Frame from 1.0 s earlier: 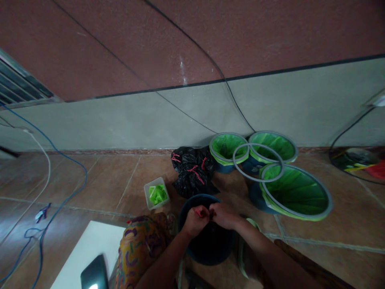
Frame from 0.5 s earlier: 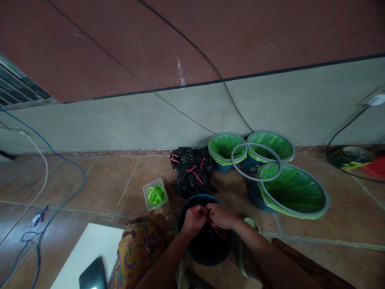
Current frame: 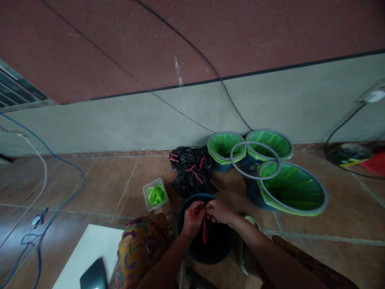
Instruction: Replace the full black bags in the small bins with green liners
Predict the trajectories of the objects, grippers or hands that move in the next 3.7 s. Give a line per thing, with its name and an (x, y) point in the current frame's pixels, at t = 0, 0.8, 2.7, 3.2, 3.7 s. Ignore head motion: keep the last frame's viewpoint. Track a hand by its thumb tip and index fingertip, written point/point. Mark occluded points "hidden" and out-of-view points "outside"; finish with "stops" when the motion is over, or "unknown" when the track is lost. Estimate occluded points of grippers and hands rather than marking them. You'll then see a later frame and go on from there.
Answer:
black trash bag with red drawstring: (208, 234) (208, 234) (206, 234) (200, 220) (187, 168)
left hand: (205, 210)/(206, 207) (205, 213)/(206, 217) (204, 225)/(208, 216) (194, 198)/(203, 191) (180, 145)/(186, 141)
right hand: (207, 211)/(205, 215) (212, 208)/(210, 211) (207, 218)/(203, 218) (205, 196)/(200, 188) (188, 144)/(184, 140)

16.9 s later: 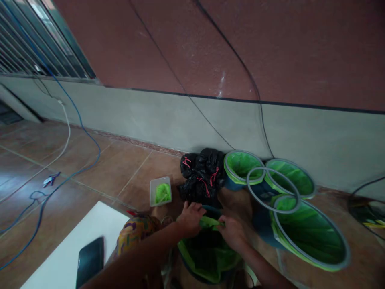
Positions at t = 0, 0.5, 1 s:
left hand: (198, 226)/(204, 215) (208, 216)/(208, 220) (206, 207)/(206, 211)
right hand: (220, 226)/(218, 226) (215, 218)/(214, 221) (217, 216)/(216, 222)

